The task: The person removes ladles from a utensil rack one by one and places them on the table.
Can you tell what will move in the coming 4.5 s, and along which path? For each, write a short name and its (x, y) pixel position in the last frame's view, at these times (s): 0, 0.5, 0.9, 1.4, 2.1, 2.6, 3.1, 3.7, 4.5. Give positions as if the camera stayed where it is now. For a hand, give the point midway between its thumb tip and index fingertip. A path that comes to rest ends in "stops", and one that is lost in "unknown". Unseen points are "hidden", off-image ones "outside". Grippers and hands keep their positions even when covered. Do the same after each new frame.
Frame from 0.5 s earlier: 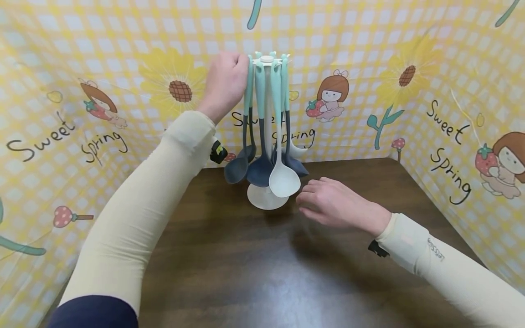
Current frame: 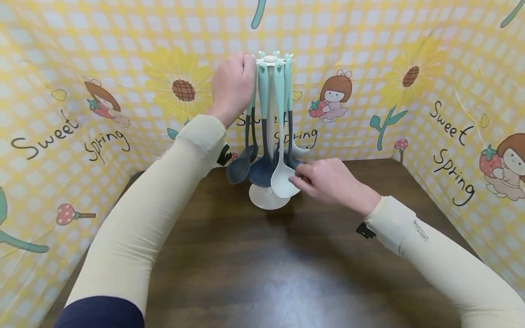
white ladle with mint handle: (281, 138) (282, 137) (282, 138) (281, 137) (304, 136) (336, 140) (356, 145) (358, 165) (361, 183)
right hand: (288, 180) (276, 156) (273, 154) (271, 155) (294, 158) (326, 160) (343, 160) (351, 173) (353, 183)

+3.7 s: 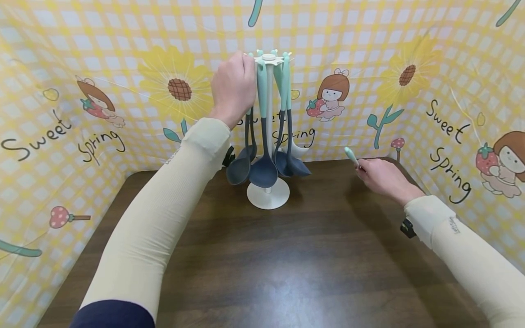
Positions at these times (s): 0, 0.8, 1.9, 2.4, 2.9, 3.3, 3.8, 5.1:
white ladle with mint handle: (356, 164) (360, 181) (361, 195) (365, 194) (376, 192) (387, 192) (394, 190) (399, 192)
right hand: (349, 172) (351, 182) (350, 195) (354, 202) (369, 200) (379, 199) (387, 197) (390, 198)

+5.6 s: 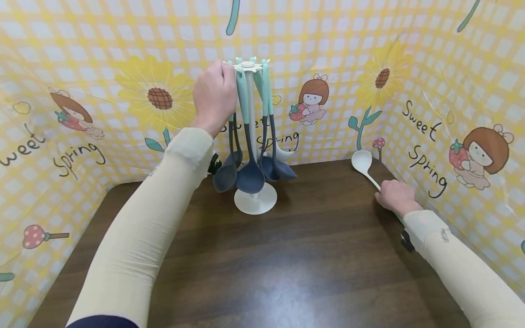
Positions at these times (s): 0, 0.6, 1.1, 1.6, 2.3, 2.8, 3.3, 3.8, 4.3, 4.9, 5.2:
dark gray ladle with mint handle: (273, 131) (273, 131) (273, 131) (273, 131) (277, 126) (298, 127) (324, 149) (331, 170) (331, 182) (334, 194) (332, 196)
right hand: (371, 194) (316, 175) (277, 166) (264, 155) (267, 150) (283, 153) (311, 169) (323, 176) (326, 182) stops

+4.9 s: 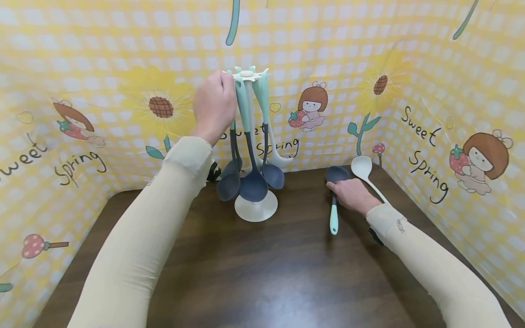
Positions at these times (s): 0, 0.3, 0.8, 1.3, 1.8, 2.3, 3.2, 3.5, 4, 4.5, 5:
dark gray ladle with mint handle: (335, 200) (333, 202) (331, 207) (330, 208) (332, 208) (342, 203) (356, 200) (357, 201) (359, 201) (344, 175) (344, 175)
right hand: (325, 191) (325, 191) (322, 192) (325, 196) (322, 213) (334, 209) (347, 206) (349, 206) (349, 208) (343, 203) (302, 186)

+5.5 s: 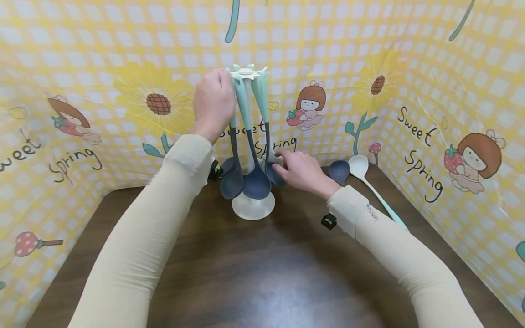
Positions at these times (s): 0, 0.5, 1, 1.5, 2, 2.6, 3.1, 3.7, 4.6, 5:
dark gray ladle with mint handle: (267, 137) (268, 137) (272, 134) (295, 133) (313, 153) (311, 176) (312, 184) (315, 202) (314, 210) (315, 210)
right hand: (266, 161) (258, 154) (262, 153) (279, 156) (296, 170) (303, 183) (304, 186) (307, 194) (305, 196) (306, 200)

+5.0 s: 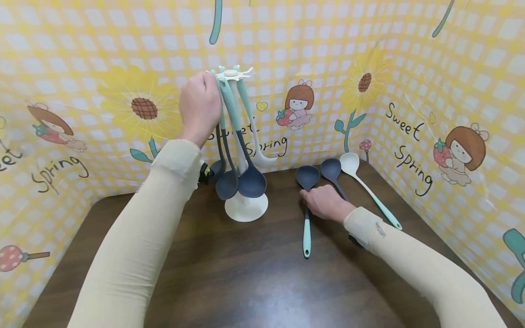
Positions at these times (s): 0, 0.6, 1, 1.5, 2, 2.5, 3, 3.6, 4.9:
dark gray ladle with mint handle: (308, 209) (311, 208) (315, 206) (319, 204) stops
right hand: (298, 199) (300, 216) (305, 212) (309, 211) (312, 209) (312, 208) (306, 197) (277, 181) (247, 147)

